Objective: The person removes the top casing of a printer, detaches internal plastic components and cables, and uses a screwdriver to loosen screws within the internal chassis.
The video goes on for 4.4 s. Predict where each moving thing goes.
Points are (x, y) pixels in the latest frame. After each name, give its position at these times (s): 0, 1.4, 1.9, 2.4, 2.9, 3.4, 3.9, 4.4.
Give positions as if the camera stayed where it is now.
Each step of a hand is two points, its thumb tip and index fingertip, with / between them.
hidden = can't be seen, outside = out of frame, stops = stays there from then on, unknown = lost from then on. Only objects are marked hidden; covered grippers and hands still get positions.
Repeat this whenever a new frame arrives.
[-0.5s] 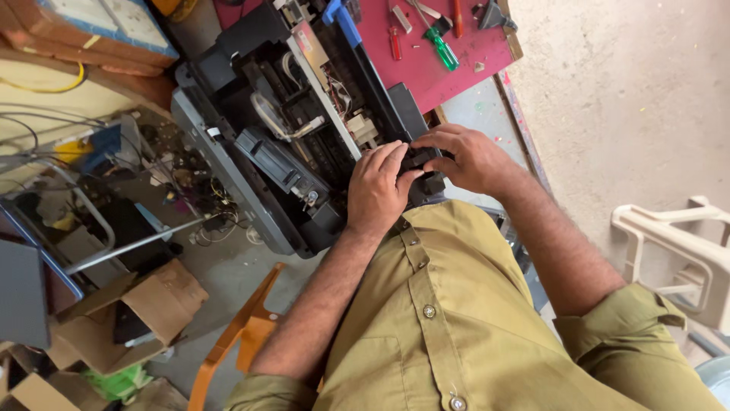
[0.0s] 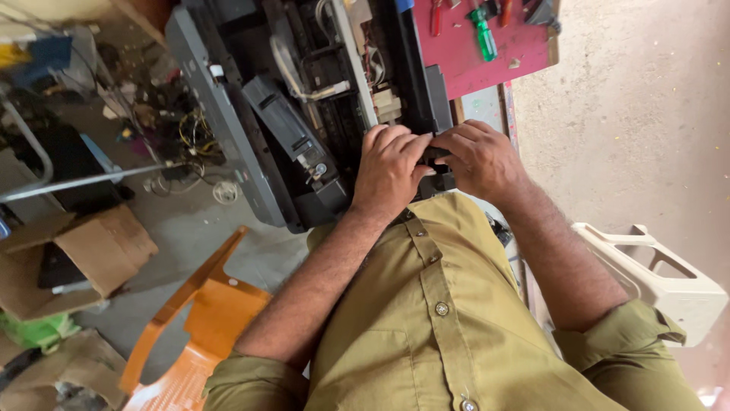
black printer with open chassis: (310, 108) (302, 93) (299, 94) (307, 80) (319, 66) (326, 57) (334, 71) (340, 78)
left hand: (431, 171)/(428, 134) (433, 159)/(430, 136) (435, 158)/(436, 127) (438, 156)/(441, 126) (444, 149)/(446, 125) (451, 142)/(450, 122) (466, 155)/(461, 133) (471, 152)/(468, 131)
right hand: (447, 159)/(436, 142) (446, 161)/(466, 136) (440, 181)/(456, 152) (432, 184)/(452, 134) (433, 185)/(448, 133) (438, 179)/(449, 128) (451, 144)/(438, 134) (452, 135)/(443, 127)

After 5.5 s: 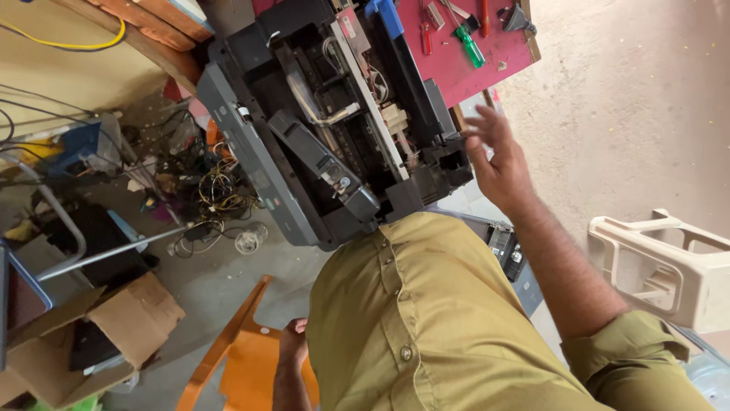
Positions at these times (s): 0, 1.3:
left hand: (314, 316)/(309, 312) (304, 264)/(296, 263)
right hand: (472, 137)/(483, 106) (481, 208)/(488, 199)

